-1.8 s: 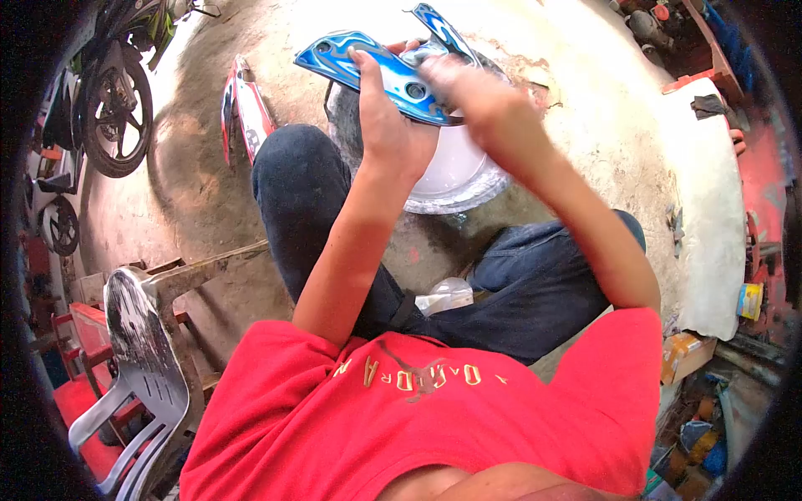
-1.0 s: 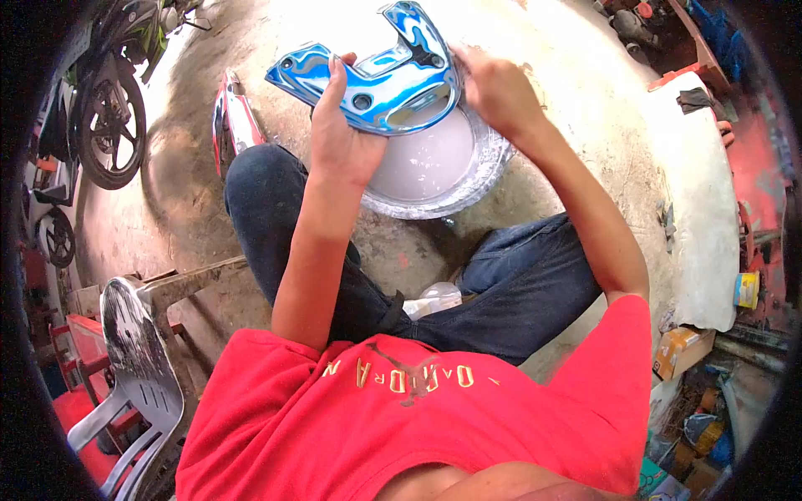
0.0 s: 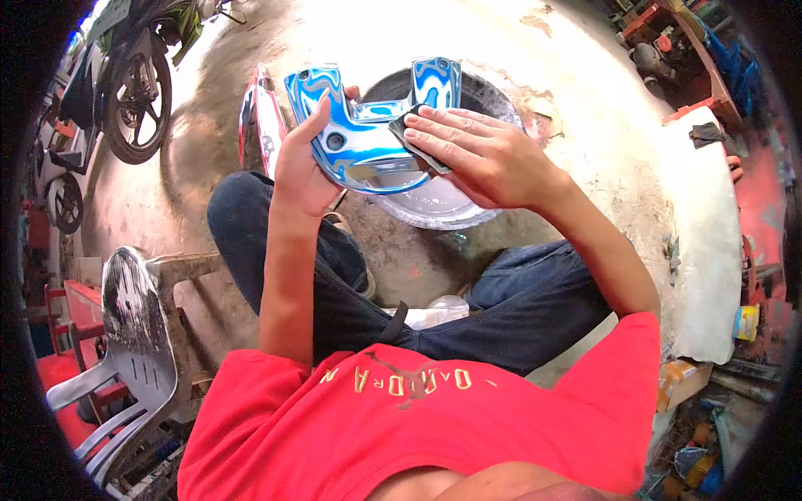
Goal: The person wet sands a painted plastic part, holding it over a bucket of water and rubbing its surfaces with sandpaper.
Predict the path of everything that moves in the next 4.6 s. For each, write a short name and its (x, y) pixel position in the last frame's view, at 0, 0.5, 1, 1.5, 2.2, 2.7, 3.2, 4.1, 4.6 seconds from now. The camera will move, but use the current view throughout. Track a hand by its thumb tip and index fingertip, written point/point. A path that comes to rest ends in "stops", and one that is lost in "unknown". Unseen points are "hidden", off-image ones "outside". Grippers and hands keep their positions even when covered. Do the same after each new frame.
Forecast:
blue and white U-shaped plastic part: (370, 135) (399, 110) (394, 115) (392, 116) (384, 108) (382, 109) (382, 106) stops
small dark piece of sandpaper: (416, 140) (411, 136) (472, 87) (403, 144) (403, 134) (465, 80) (390, 148) (473, 78) (390, 153)
left hand: (319, 98)/(347, 90) (361, 100)/(391, 94) (355, 100)/(376, 94) (354, 105)/(380, 98) (348, 102)/(370, 81) (346, 101)/(368, 80) (340, 101)/(369, 81) stops
right hand: (444, 167)/(412, 131) (440, 160)/(409, 126) (483, 116)/(472, 94) (425, 165)/(401, 139) (430, 149)/(405, 123) (479, 109)/(467, 85) (422, 158)/(398, 134) (488, 112)/(477, 89) (431, 161)/(401, 139)

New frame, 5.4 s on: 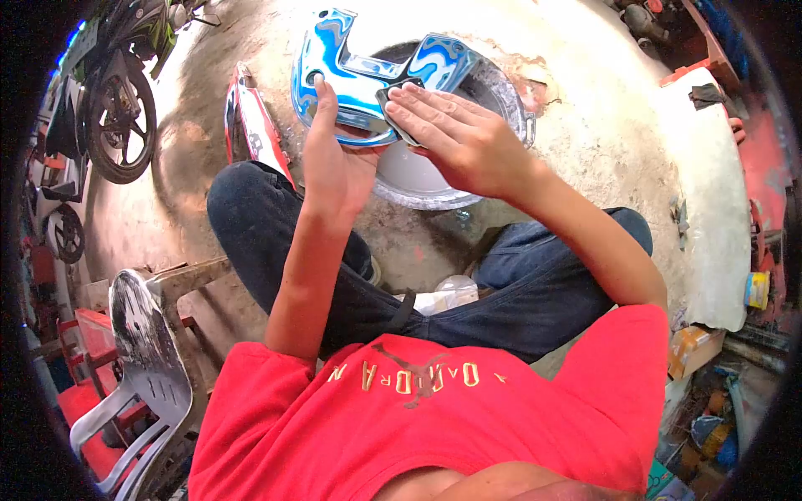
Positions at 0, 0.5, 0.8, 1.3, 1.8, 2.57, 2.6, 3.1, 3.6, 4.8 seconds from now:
blue and white U-shaped plastic part: (366, 86) (364, 88) (369, 90) (383, 95) (386, 97) (370, 94) (370, 94) (371, 94) (365, 88) (381, 95)
small dark piece of sandpaper: (399, 108) (445, 67) (427, 83) (479, 44) (482, 66) (437, 72) (415, 95) (441, 59) (401, 102) (449, 88)
left hand: (319, 85)/(352, 69) (316, 80)/(353, 66) (320, 80)/(357, 67) (334, 82)/(365, 70) (342, 83)/(372, 74) (327, 84)/(359, 73) (327, 83)/(359, 72) (328, 84)/(363, 73) (325, 81)/(359, 67) (342, 87)/(368, 75)
right hand: (427, 137)/(397, 108) (453, 87)/(434, 57) (452, 96)/(431, 74) (483, 56)/(481, 42) (479, 77)/(464, 55) (459, 97)/(431, 77) (451, 108)/(421, 91) (466, 81)/(446, 57) (448, 104)/(413, 85) (460, 100)/(449, 82)

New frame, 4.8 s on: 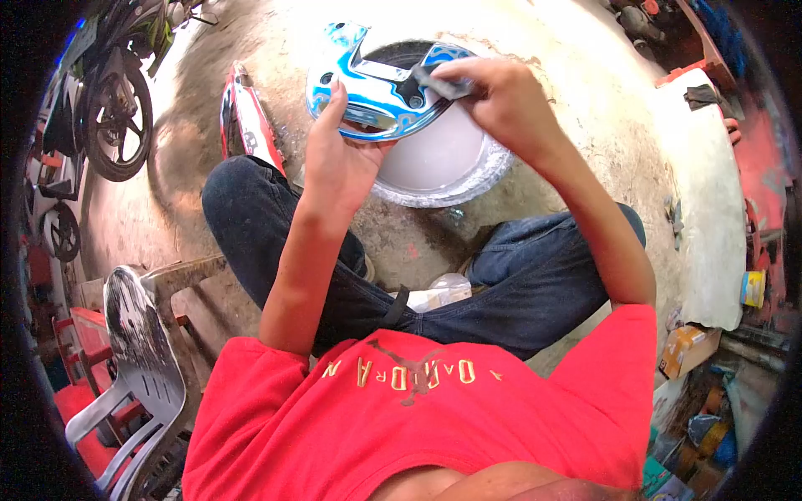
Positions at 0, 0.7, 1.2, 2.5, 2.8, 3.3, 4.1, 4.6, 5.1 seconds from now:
blue and white U-shaped plastic part: (375, 90) (368, 87) (365, 83) (367, 79) (372, 83) (377, 79) (374, 88) (395, 140) (397, 191)
small dark piece of sandpaper: (441, 83) (445, 58) (406, 78) (452, 45) (424, 61) (414, 79) (430, 70) (418, 150) (439, 174)
left hand: (337, 82)/(362, 71) (324, 79)/(353, 67) (326, 76)/(362, 64) (325, 77)/(357, 60) (328, 79)/(359, 65) (333, 83)/(370, 63) (323, 82)/(362, 67) (367, 137)/(387, 131) (381, 184)/(386, 179)
right hand: (452, 94)/(442, 78) (461, 77)/(443, 46) (430, 106)/(403, 71) (471, 64)/(455, 37) (456, 67)/(437, 35) (430, 106)/(413, 71) (443, 102)/(432, 63) (427, 178)/(416, 145) (437, 188)/(438, 166)

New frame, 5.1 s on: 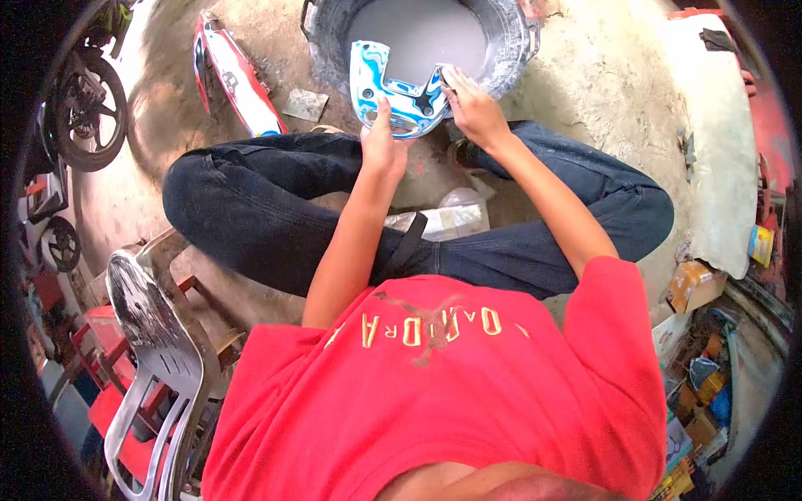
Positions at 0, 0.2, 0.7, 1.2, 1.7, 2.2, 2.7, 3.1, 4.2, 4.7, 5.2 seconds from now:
blue and white U-shaped plastic part: (399, 103) (396, 114) (396, 110) (398, 108) (390, 108) (392, 112) (393, 112) (390, 112) (392, 109) (388, 107) (397, 69)
small dark piece of sandpaper: (445, 81) (422, 112) (430, 103) (437, 92) (403, 120) (414, 104) (422, 99) (418, 107) (425, 99) (410, 116) (419, 73)
left hand: (379, 97)/(384, 91) (383, 106)/(384, 104) (383, 103)/(379, 102) (383, 104)/(378, 100) (382, 110)/(380, 107) (377, 107)/(378, 105) (379, 110)/(378, 107) (375, 109)/(374, 106) (376, 106)/(377, 104) (375, 105)/(375, 105) (381, 62)/(395, 54)
right hand: (444, 97)/(443, 74) (430, 124)/(421, 103) (432, 117)/(427, 97) (438, 100)/(433, 86) (416, 131)/(405, 114) (417, 116)/(410, 101) (426, 106)/(419, 96) (423, 120)/(412, 104) (430, 107)/(423, 93) (418, 126)/(409, 111) (423, 86)/(416, 65)

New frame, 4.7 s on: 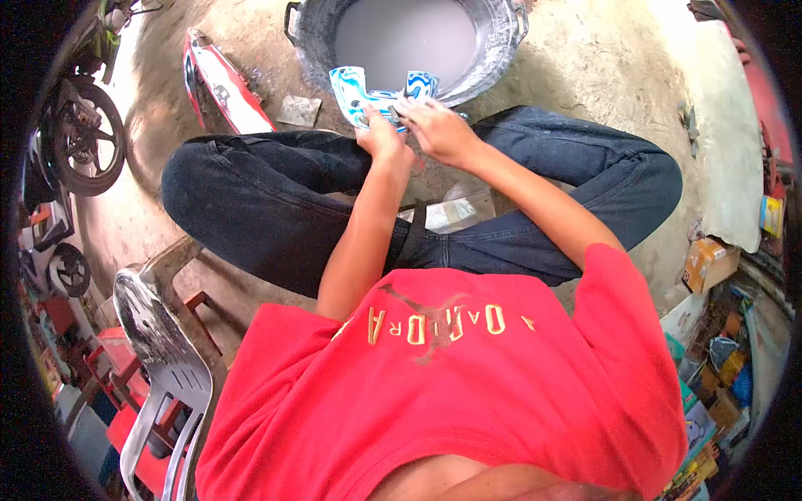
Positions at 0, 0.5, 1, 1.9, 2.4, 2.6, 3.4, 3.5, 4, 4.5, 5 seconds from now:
blue and white U-shaped plastic part: (380, 103) (383, 62) (384, 29) (367, 53) (367, 47) (369, 50) (368, 49) (368, 49) (378, 49) stops
small dark piece of sandpaper: (402, 109) (404, 62) (400, 33) (417, 18) (393, 51) (400, 39) (419, 23) (429, 20) (392, 59) (427, 22) (395, 61)
left hand: (366, 102)/(367, 102) (366, 56)/(380, 47) (367, 23)/(390, 13) (328, 48)/(351, 41) (333, 49)/(357, 41) (340, 49)/(362, 42) (340, 49)/(361, 36) (341, 45)/(363, 32) (348, 49)/(370, 40) stops
right hand: (411, 119)/(401, 104) (410, 74)/(401, 55) (427, 37)/(404, 11) (423, 33)/(412, 12) (414, 60)/(394, 36) (421, 59)/(399, 36) (436, 44)/(415, 23) (442, 43)/(421, 18) (416, 81)/(390, 57) (443, 43)/(426, 24) (420, 76)/(394, 56)

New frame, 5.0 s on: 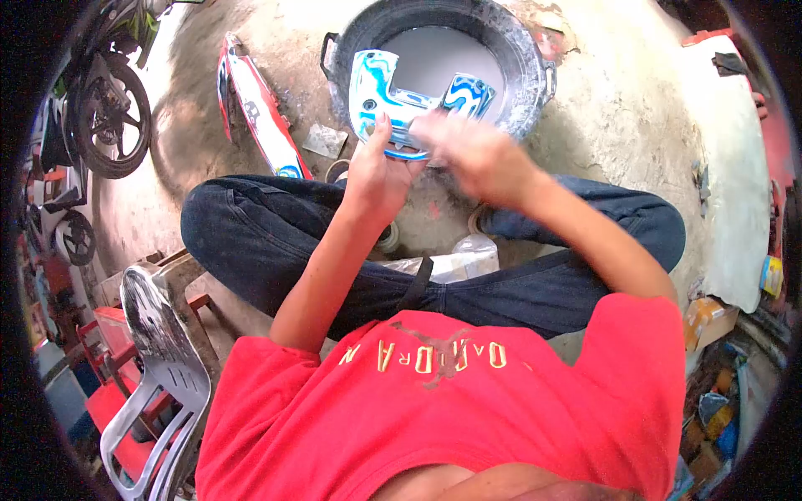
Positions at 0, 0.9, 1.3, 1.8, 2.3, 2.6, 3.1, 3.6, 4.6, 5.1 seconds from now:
small dark piece of sandpaper: (424, 130) (426, 126) (412, 139) (485, 70) (415, 150) (422, 132) (496, 61) (429, 122) (431, 131) (455, 95)
right hand: (445, 148)/(423, 125) (451, 155)/(427, 125) (445, 163)/(418, 138) (481, 100)/(469, 73) (449, 169)/(417, 140) (454, 151)/(429, 121) (495, 83)/(490, 61) (453, 153)/(430, 118) (452, 161)/(433, 134) (486, 101)/(473, 62)

